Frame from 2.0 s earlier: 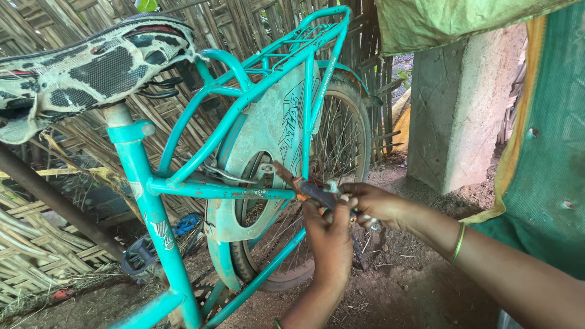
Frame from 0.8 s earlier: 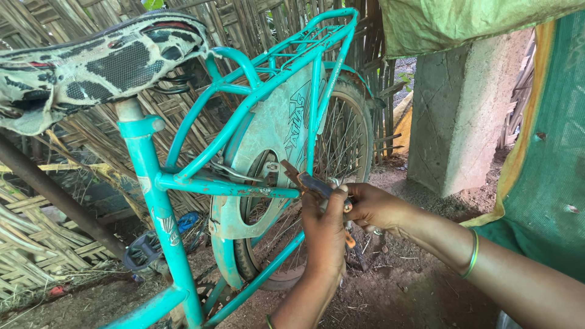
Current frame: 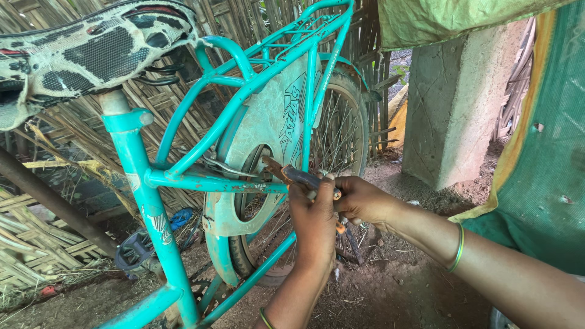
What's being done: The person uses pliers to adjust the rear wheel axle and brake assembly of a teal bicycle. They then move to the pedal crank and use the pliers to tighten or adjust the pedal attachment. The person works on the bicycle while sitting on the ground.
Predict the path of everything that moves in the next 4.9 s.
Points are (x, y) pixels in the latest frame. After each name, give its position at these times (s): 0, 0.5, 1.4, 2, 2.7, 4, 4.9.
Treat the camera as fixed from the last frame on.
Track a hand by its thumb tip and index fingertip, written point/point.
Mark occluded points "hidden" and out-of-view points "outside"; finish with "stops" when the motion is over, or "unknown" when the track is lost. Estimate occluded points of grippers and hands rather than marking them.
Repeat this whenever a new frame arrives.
pliers with orange and dark blue handles: (300, 178) (301, 181) (288, 188) (288, 195) (282, 192) (296, 174) (292, 180)
left hand: (328, 176)/(320, 180) (331, 177)/(322, 185) (288, 178)/(290, 186) (299, 182)/(309, 188) (303, 189)/(310, 192) (287, 184)/(299, 192) (284, 183)/(294, 177)
right hand: (334, 210)/(322, 198) (332, 180)/(322, 199) (310, 193)/(307, 206) (304, 196)/(305, 225) (295, 226)/(314, 240) (324, 185)/(337, 195) (307, 188)/(316, 195)

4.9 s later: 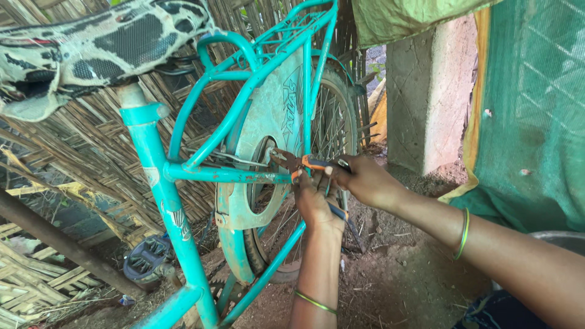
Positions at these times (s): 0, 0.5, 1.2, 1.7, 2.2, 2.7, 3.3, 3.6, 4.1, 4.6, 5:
pliers with orange and dark blue handles: (308, 168) (309, 170) (309, 173) (308, 171) (301, 174) (322, 161) (311, 171) (304, 166) stops
left hand: (299, 173)/(307, 167) (308, 169)/(314, 161) (312, 167)/(318, 163) (313, 165)/(321, 162) (317, 168)/(324, 173) (314, 161)/(321, 161) (306, 177)/(309, 180) (298, 171)/(301, 174) (300, 169)/(301, 168) (305, 166)/(304, 164) (303, 163)/(304, 160)
right hand: (327, 172)/(333, 179) (346, 221)/(336, 160) (342, 216)/(343, 168) (338, 207)/(345, 173) (337, 211)/(334, 182) (341, 192)/(336, 194) (340, 173)/(339, 163) (330, 169)/(329, 163) (333, 175)/(324, 164) (335, 166)/(325, 156) (336, 165)/(326, 156)

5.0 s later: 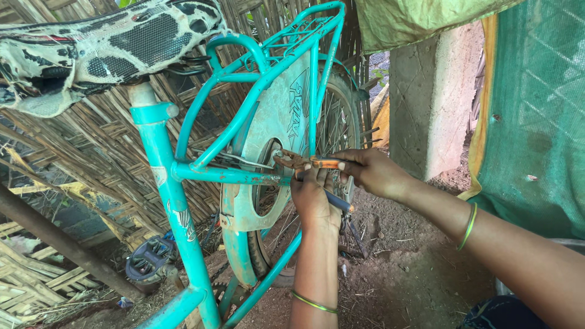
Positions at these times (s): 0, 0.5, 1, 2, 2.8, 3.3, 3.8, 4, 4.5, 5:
left hand: (308, 165)/(309, 162) (307, 166)/(314, 164) (310, 166)/(309, 165) (328, 165)/(337, 165) (337, 164)/(339, 174) (326, 165)/(328, 175) (308, 169)/(317, 176) (302, 167)/(313, 174) (308, 164)/(318, 169) (306, 166)/(317, 168)
right hand: (341, 167)/(331, 159) (331, 184)/(328, 164) (340, 206)/(336, 162) (335, 196)/(339, 169) (339, 200)/(333, 196) (335, 177)/(340, 179) (340, 171)/(336, 165) (337, 170)/(332, 165) (334, 173)/(333, 172) (332, 174)/(330, 171)

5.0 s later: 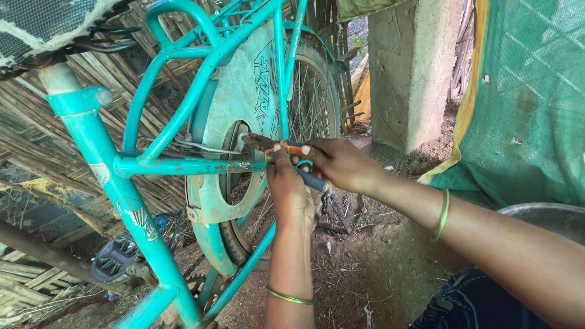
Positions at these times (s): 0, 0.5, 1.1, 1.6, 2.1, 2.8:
pliers with orange and dark blue handles: (283, 151) (281, 150) (289, 145) (283, 145) (284, 142) (279, 139)
left hand: (276, 147)/(289, 148) (286, 153)/(299, 159) (297, 149)/(304, 149) (285, 152)/(304, 145) (283, 148)/(299, 148) (272, 150)/(290, 137)
right hand: (303, 153)/(303, 150) (310, 197)/(308, 146) (320, 163)/(315, 131) (311, 167)/(310, 151) (309, 161)/(309, 141) (294, 156)/(302, 139)

